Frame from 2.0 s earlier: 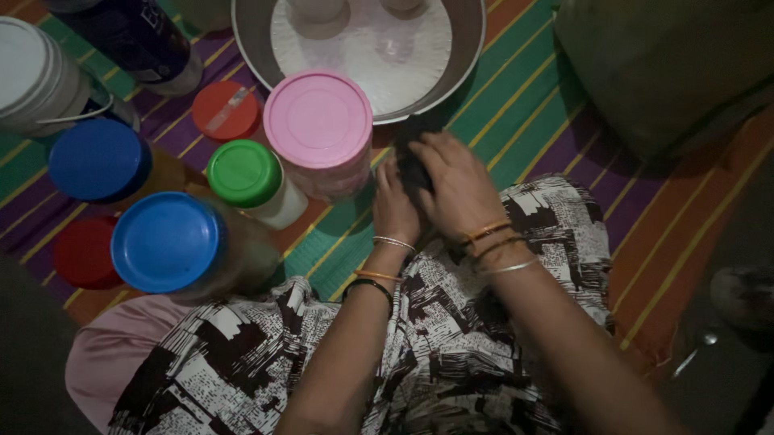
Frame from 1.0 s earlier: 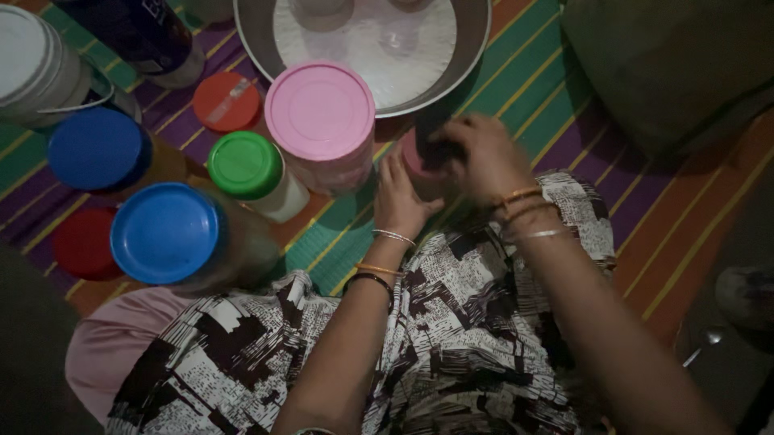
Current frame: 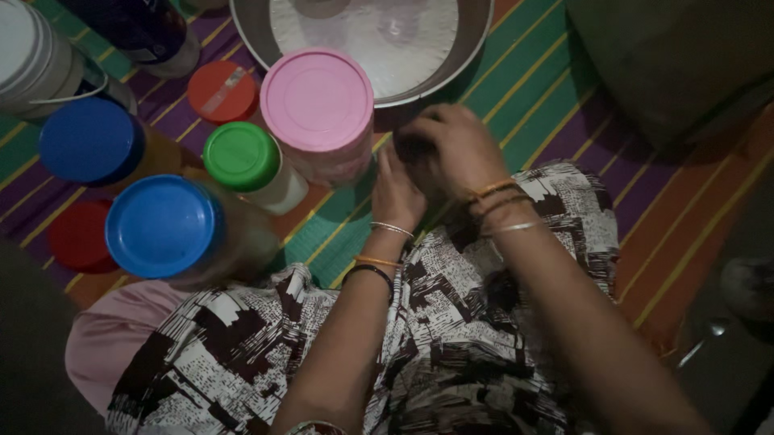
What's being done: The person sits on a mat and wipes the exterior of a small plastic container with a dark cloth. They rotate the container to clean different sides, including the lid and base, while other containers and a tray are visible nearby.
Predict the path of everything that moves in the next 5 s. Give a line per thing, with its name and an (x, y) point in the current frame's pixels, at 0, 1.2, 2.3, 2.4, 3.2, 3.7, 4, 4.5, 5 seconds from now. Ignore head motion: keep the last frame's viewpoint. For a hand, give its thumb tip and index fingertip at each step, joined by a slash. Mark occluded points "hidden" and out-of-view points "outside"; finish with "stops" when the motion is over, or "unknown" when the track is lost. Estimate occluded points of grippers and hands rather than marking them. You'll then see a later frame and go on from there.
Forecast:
dark cloth: (412, 145) (428, 125) (422, 121) (420, 122) (408, 158) (409, 149) (420, 148) (412, 160) (414, 144)
left hand: (418, 175)/(390, 131) (438, 199)/(397, 133) (442, 189)/(398, 127) (435, 183)/(396, 124) (420, 172)/(394, 136) (420, 158)/(400, 132) (432, 182)/(396, 129) (422, 175)/(395, 132) (428, 181)/(390, 135)
right hand: (421, 147)/(406, 127) (429, 135)/(422, 110) (439, 136)/(415, 103) (438, 138)/(414, 103) (425, 193)/(403, 146) (423, 172)/(409, 136) (446, 183)/(420, 146) (437, 196)/(408, 160) (433, 160)/(411, 125)

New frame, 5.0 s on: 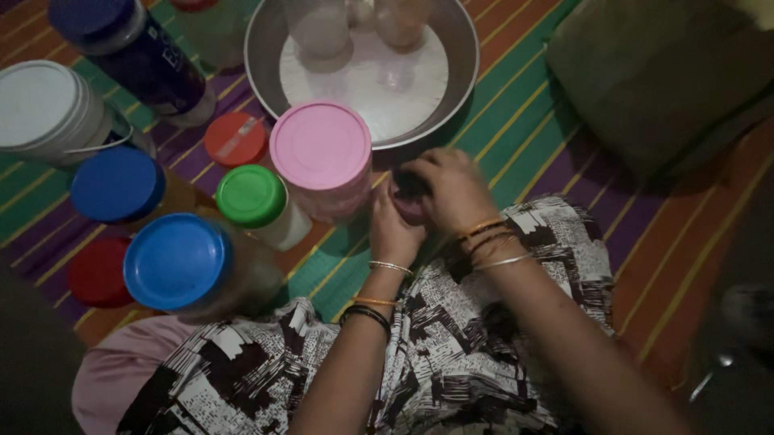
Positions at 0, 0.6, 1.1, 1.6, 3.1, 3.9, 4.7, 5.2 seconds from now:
dark cloth: (410, 182) (417, 178) (429, 186) (458, 179) (404, 182) (464, 189) (459, 190) (429, 174)
left hand: (425, 216)/(388, 175) (432, 219)/(391, 170) (437, 217)/(389, 170) (420, 201)/(403, 171) (416, 208)/(391, 169) (418, 220)/(389, 173) (422, 207)/(393, 171) (420, 202)/(387, 171)
right hand: (428, 197)/(407, 165) (432, 191)/(412, 160) (448, 204)/(425, 183) (396, 214)/(398, 186) (401, 193)/(400, 161) (394, 183)/(402, 167) (396, 181)/(401, 158) (405, 186)/(437, 157)

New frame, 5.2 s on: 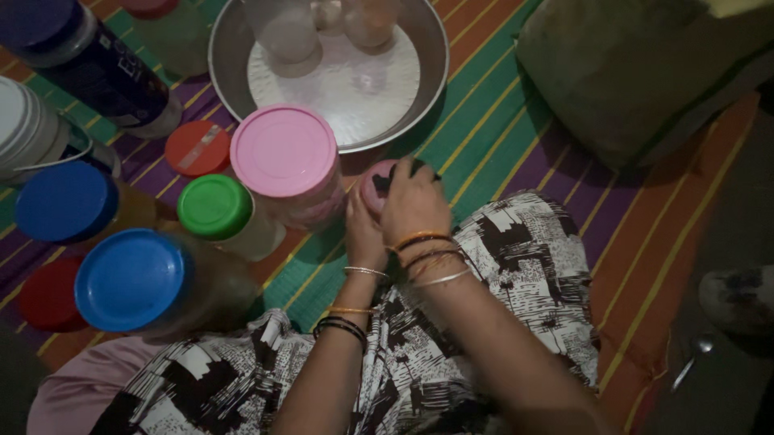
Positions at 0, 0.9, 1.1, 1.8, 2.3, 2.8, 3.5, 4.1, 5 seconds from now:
small clear plastic jar with dark pink lid: (381, 195) (380, 198) (382, 195) (396, 207) (382, 209) (384, 203) (391, 208) (381, 210) (377, 210)
dark cloth: (402, 176) (391, 170) (396, 166) (421, 172) (378, 183) (384, 176) (390, 175) (382, 190) (373, 188)
left hand: (396, 205)/(360, 175) (397, 216)/(362, 181) (394, 206)/(361, 169) (405, 257)/(371, 176) (372, 217)/(367, 198) (379, 216)/(371, 186) (407, 255)/(361, 180) (387, 241)/(357, 187) (395, 247)/(348, 200)
right hand: (378, 190)/(408, 159) (369, 186)/(396, 167) (398, 181)/(396, 156) (404, 177)/(411, 151) (380, 195)/(381, 176) (380, 166)/(388, 161) (399, 164)/(396, 150) (395, 209)/(376, 188) (393, 195)/(367, 171)

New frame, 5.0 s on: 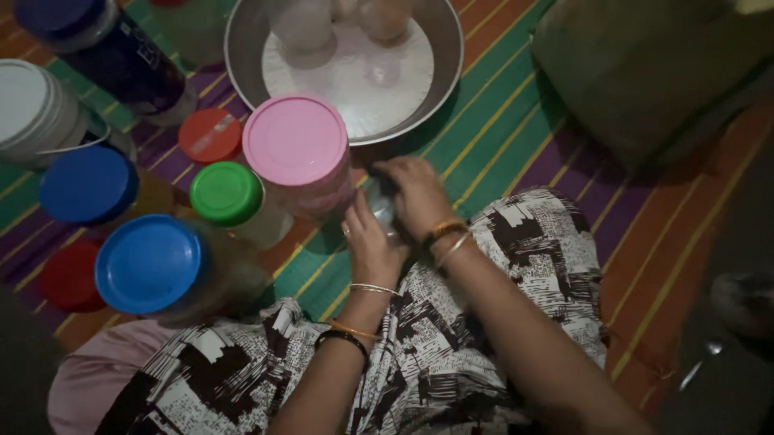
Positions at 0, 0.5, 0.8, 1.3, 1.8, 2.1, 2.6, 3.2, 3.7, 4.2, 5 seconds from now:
dark cloth: (383, 180) (369, 185) (403, 171) (405, 180) (403, 158) (381, 189) (400, 162) (390, 179) (397, 159) (388, 190) (385, 187)
left hand: (404, 240)/(359, 192) (386, 223)/(359, 193) (415, 233)/(354, 195) (395, 204)/(361, 208) (388, 202)/(369, 203) (378, 210)/(373, 207) (399, 218)/(361, 199) (408, 243)/(354, 194) (418, 233)/(352, 202) (412, 230)/(357, 209) (373, 207)/(352, 213)
right hand: (404, 188)/(379, 163) (393, 225)/(365, 199) (426, 178)/(400, 156) (413, 193)/(398, 161) (423, 173)/(411, 143) (409, 224)/(387, 190) (427, 176)/(408, 151) (415, 193)/(388, 163) (424, 168)/(401, 147) (422, 209)/(386, 192) (411, 216)/(381, 192)

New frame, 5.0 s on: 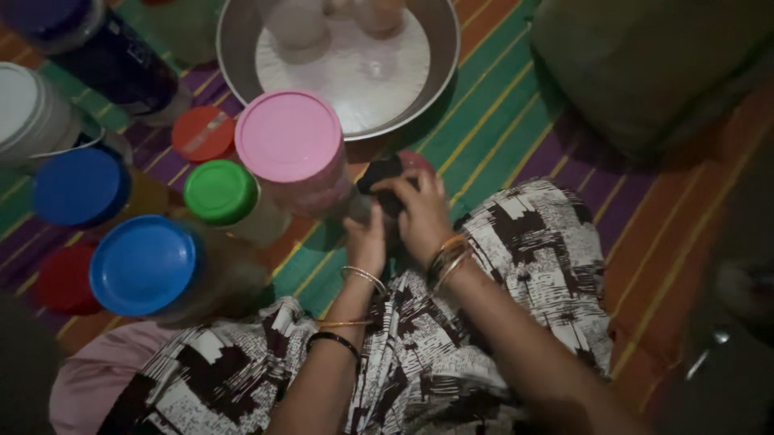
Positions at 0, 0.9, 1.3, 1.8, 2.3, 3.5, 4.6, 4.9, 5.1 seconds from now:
small clear plastic jar with dark pink lid: (385, 196) (385, 211) (392, 213) (389, 207) (395, 204) (393, 214) (391, 206) (386, 197) (382, 194)
dark cloth: (383, 182) (387, 177) (405, 174) (398, 167) (376, 190) (403, 168) (402, 166) (395, 160) (396, 152)
left hand: (373, 204)/(352, 210) (355, 200)/(383, 207) (359, 200)/(379, 214) (366, 200)/(386, 212) (361, 204)/(365, 216) (368, 202)/(362, 237) (409, 259)/(349, 184) (406, 239)/(349, 183) (400, 231)/(343, 171)
right hand: (411, 212)/(379, 188) (409, 187)/(384, 170) (425, 202)/(403, 172) (414, 193)/(399, 162) (390, 218)/(374, 197) (417, 176)/(404, 162) (418, 175)/(404, 157) (417, 166)/(399, 142) (415, 159)/(400, 138)

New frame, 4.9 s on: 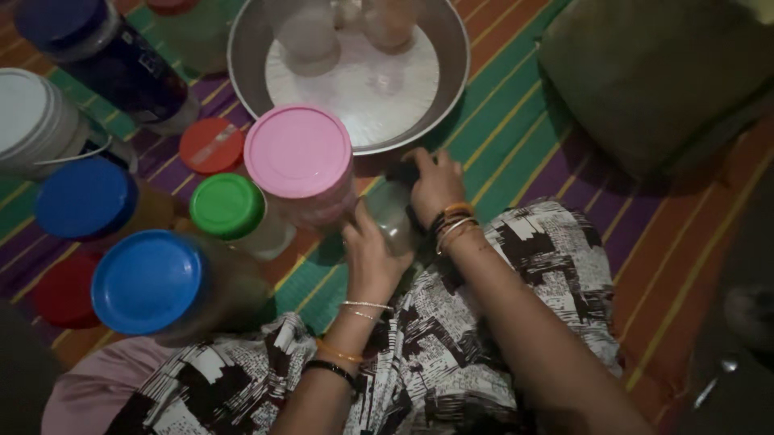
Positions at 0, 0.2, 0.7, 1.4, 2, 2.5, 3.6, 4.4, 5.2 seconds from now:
dark cloth: (403, 173) (404, 165) (407, 169) (410, 154) (380, 182) (396, 176) (389, 185) (382, 196) (382, 200)
left hand: (412, 253)/(357, 195) (406, 244)/(351, 183) (404, 234)/(349, 182) (411, 242)/(362, 191) (403, 236)/(351, 199) (410, 241)/(347, 200) (385, 212)/(343, 209) (364, 205)/(347, 216) (363, 208)/(354, 223)
right hand: (425, 180)/(407, 154) (423, 172)/(408, 150) (413, 184)/(411, 156) (406, 158)/(412, 141) (384, 199)/(378, 185) (398, 200)/(392, 185) (403, 199)/(390, 176) (396, 228)/(378, 205) (387, 234)/(374, 206)

